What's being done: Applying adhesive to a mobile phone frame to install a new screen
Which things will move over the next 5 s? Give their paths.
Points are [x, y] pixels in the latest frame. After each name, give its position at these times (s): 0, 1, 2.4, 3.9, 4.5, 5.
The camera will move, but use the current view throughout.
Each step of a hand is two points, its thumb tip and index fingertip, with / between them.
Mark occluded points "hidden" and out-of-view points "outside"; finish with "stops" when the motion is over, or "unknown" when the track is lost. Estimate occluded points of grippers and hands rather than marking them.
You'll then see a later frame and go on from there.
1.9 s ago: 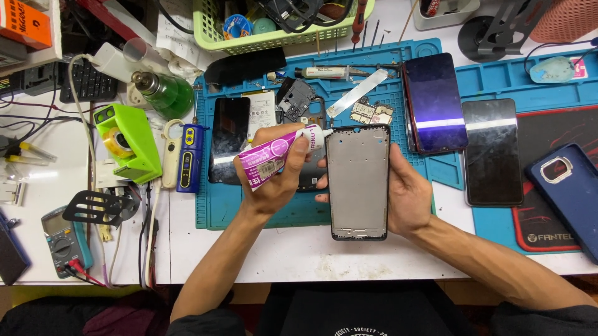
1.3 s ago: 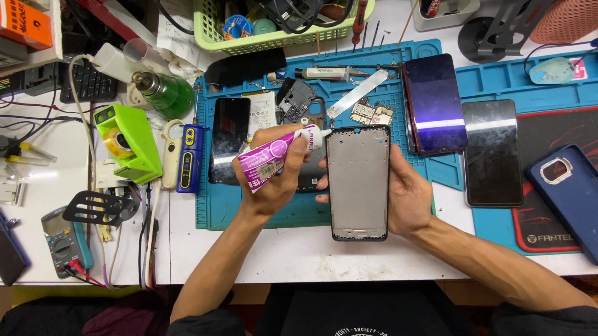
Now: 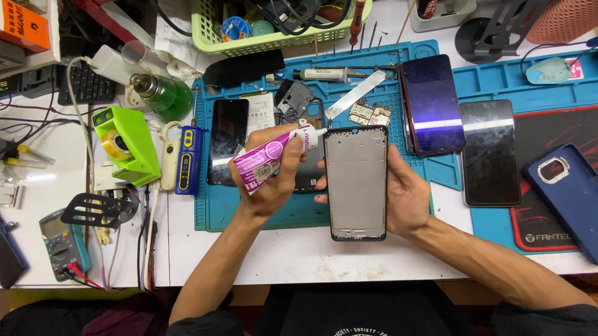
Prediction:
purple and white glue tube: [276, 153] [275, 155] [271, 156] [260, 132] [266, 124] [274, 134]
left hand: [297, 140]/[294, 133] [302, 144]/[296, 136] [294, 140]/[290, 135] [275, 123]/[285, 123] [278, 127]/[297, 132] [294, 140]/[301, 141]

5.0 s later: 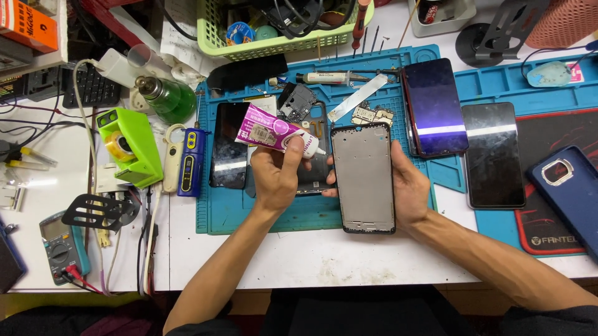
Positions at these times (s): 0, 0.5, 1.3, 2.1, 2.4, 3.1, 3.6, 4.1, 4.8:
left hand: [298, 139]/[305, 141] [298, 137]/[306, 138] [300, 139]/[307, 131] [300, 137]/[307, 128] [302, 140]/[308, 129] [303, 141]/[308, 129] [304, 138]/[308, 124] stops

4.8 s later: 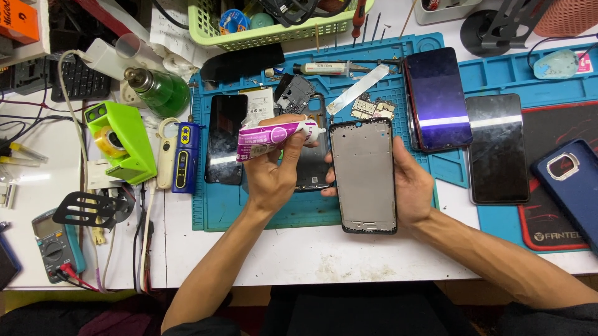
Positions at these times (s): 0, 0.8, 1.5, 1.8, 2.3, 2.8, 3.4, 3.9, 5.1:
left hand: [299, 133]/[302, 119] [302, 136]/[305, 120] [303, 135]/[302, 121] [302, 134]/[299, 120] [301, 137]/[304, 128] [304, 136]/[307, 142] [306, 137]/[307, 149] [306, 138]/[307, 152] [304, 138]/[310, 142]

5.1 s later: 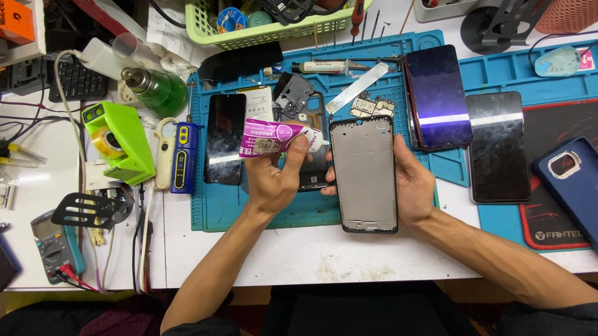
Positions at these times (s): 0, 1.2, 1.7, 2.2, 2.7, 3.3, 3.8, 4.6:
purple and white glue tube: [281, 139] [278, 138] [279, 139] [280, 140] [278, 136] [283, 146] [287, 150] [289, 154]
left hand: [302, 138]/[308, 142] [300, 137]/[307, 134] [301, 138]/[304, 126] [302, 137]/[305, 127] [301, 138]/[304, 142] [302, 141]/[311, 134] [309, 143]/[313, 141] [311, 143]/[316, 142]
right hand: [396, 135]/[333, 134] [396, 135]/[333, 134] [398, 133]/[333, 133] [398, 132]/[332, 134] [401, 133]/[338, 132] [407, 131]/[348, 128] stops

